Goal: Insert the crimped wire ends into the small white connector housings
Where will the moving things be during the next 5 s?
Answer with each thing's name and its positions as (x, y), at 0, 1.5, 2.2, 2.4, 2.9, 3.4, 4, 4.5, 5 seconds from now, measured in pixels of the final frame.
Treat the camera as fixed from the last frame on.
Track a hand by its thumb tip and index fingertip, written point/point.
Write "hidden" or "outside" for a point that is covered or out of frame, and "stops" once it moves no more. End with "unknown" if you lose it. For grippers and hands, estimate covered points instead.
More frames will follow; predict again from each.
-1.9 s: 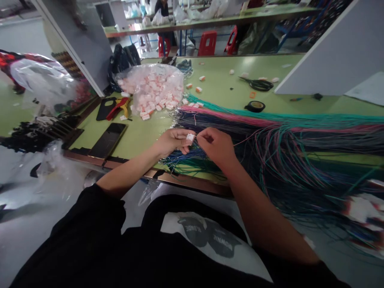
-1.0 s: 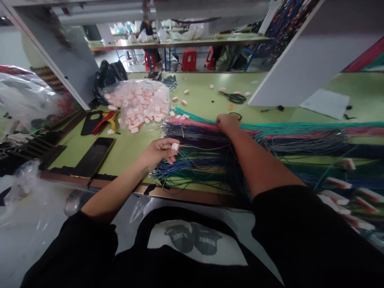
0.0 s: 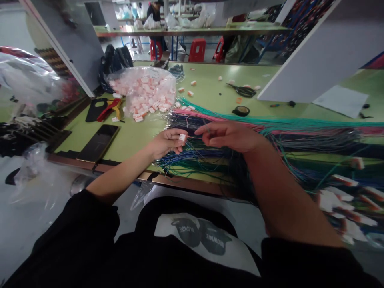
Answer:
white connector housing: (182, 138) (186, 142) (187, 145) (188, 140) (232, 100) (227, 111) (227, 109) (238, 110) (248, 112)
black tape roll: (242, 110) (242, 110) (242, 110) (242, 110) (242, 110) (242, 110) (243, 112) (238, 131) (239, 134)
teal crimped wire: (198, 137) (195, 145) (193, 143) (194, 138) hidden hidden hidden hidden hidden
left hand: (187, 144)/(188, 135) (191, 148)/(190, 140) (190, 147)/(191, 142) (189, 145)/(192, 137) (219, 117)/(220, 115) (227, 124)/(229, 131) (226, 129)/(233, 128) (227, 136)/(230, 130) (235, 130)/(234, 132)
right hand: (207, 140)/(198, 134) (199, 144)/(197, 149) (195, 143)/(193, 148) (194, 139)/(191, 140) (220, 128)/(213, 142) (259, 109)/(250, 110) (245, 109)/(247, 118) (241, 131)/(238, 138) (242, 129)/(240, 127)

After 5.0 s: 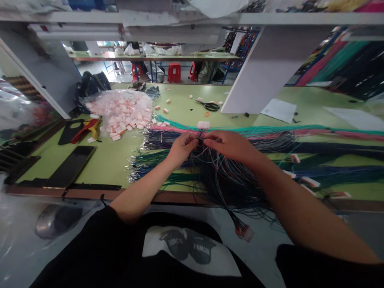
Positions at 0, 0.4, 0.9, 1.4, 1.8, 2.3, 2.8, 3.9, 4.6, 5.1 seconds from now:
white connector housing: (203, 125) (212, 129) (207, 126) (205, 131) (213, 129) (210, 132) (209, 130) (285, 171) hidden hidden
black tape roll: (203, 143) (205, 152) (205, 149) (198, 130) (189, 133) (196, 141) hidden (306, 159) (279, 125) (235, 122)
bunch of wire harnesses with connectors: (231, 174) (231, 174) (231, 174) (231, 174) (231, 174) (231, 174) (231, 174) (241, 184) (235, 169) (229, 159)
left hand: (197, 141)/(196, 142) (202, 144)/(198, 146) (200, 140)/(197, 143) (202, 142)/(194, 145) (204, 143)/(199, 139) (202, 144)/(199, 141) (198, 142)/(197, 142) (246, 163)/(246, 171) (230, 215)/(242, 180) (245, 208)/(248, 182)
right hand: (203, 139)/(203, 137) (202, 128)/(204, 132) (202, 137)/(201, 139) (200, 138)/(192, 141) (201, 136)/(200, 135) (199, 139)/(198, 138) (199, 143)/(194, 141) (284, 157)/(283, 161) (280, 129)/(266, 131) unknown

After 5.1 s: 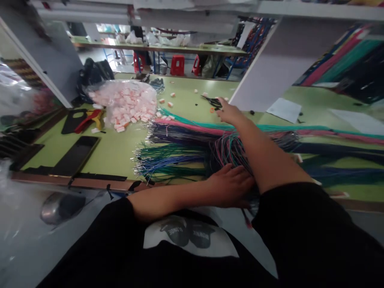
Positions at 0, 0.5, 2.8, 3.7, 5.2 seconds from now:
black tape roll: (239, 120) (216, 117) stops
white connector housing: hidden hidden (155, 105) (121, 170) (146, 180)
green crimped wire: hidden hidden hidden (169, 175) (157, 184)
left hand: (248, 204)/(253, 179) (156, 125)/(162, 123) (160, 101)/(161, 102) (125, 170)/(125, 162) (150, 185)/(151, 171)

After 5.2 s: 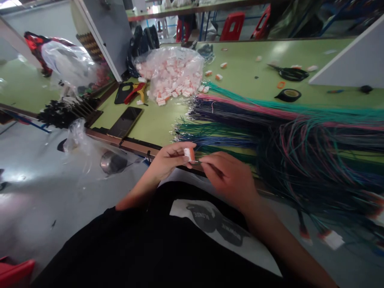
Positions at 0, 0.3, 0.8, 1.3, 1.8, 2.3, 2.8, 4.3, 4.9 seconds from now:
white connector housing: (189, 154) (189, 155) (191, 156) (193, 160) (198, 160) (189, 166) (186, 160) (186, 150) (187, 150)
green crimped wire: (199, 162) (201, 162) (201, 160) (199, 163) (202, 163) (206, 173) (203, 169) hidden hidden
blue crimped wire: hidden hidden hidden hidden hidden hidden (228, 139) (195, 154) (193, 155)
left hand: (193, 159)/(196, 146) (193, 160)/(195, 147) (195, 161)/(196, 151) (195, 163)/(196, 158) (200, 163)/(201, 156) (194, 170)/(195, 167) (190, 166)/(189, 161) (189, 154)/(190, 145) (191, 155)/(192, 146)
right hand: (204, 161)/(196, 165) (207, 161)/(205, 170) (207, 161)/(207, 172) (205, 163)/(204, 171) (205, 162)/(205, 172) (223, 145)/(218, 148) (233, 138)/(227, 138) (202, 152)/(200, 160) (199, 155)/(198, 163)

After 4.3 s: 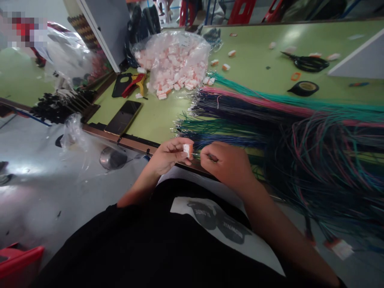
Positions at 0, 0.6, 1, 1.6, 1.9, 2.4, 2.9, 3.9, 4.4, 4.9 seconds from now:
white connector housing: (188, 150) (189, 150) (191, 153) (190, 158) (191, 157) (190, 151) (189, 150) (191, 153) (191, 156) (191, 158)
dark green crimped wire: hidden hidden hidden (221, 129) (223, 127) (201, 139) (199, 151) (196, 154) (207, 166) hidden
left hand: (190, 155)/(192, 144) (193, 156)/(195, 146) (195, 159)/(195, 148) (195, 163)/(196, 155) (194, 163)/(197, 153) (194, 157)/(195, 148) (192, 156)/(194, 145) (197, 160)/(194, 152) (197, 162)/(193, 159) (198, 163)/(193, 161)
right hand: (205, 153)/(203, 161) (202, 155)/(201, 163) (199, 157)/(196, 164) (230, 131)/(224, 134) (232, 127)/(226, 131) (204, 140)/(195, 141) (207, 151)/(205, 158) (200, 156)/(198, 163) (227, 133)/(221, 139) (255, 125)/(246, 124)

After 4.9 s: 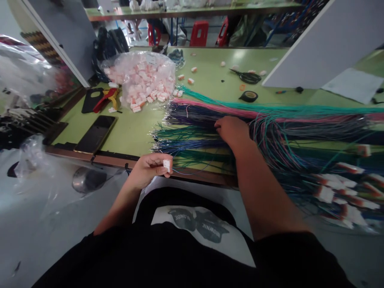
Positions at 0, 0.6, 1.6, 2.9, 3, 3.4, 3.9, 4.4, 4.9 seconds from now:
white connector housing: (167, 165) (168, 164) (164, 155) (167, 156) (167, 156) (168, 157) (168, 159) (167, 159) (167, 156)
dark crimped wire: (214, 126) (210, 126) (173, 156) (172, 155) (172, 155) (172, 155) hidden hidden hidden
gray crimped wire: hidden hidden hidden hidden hidden hidden (212, 116) (216, 111) (184, 136)
left hand: (173, 169)/(170, 168) (173, 169)/(170, 167) (167, 158)/(166, 149) (172, 159)/(167, 150) (172, 159)/(167, 150) (174, 162)/(168, 154) (174, 162)/(169, 156) (173, 163)/(168, 155) (172, 159)/(167, 151)
right hand: (219, 128)/(213, 128) (215, 126)/(210, 129) (179, 154)/(180, 161) (174, 153)/(175, 162) (174, 153)/(175, 162) (174, 154)/(175, 161) (217, 119)/(211, 119) (222, 111)/(218, 110) (188, 134)/(183, 139)

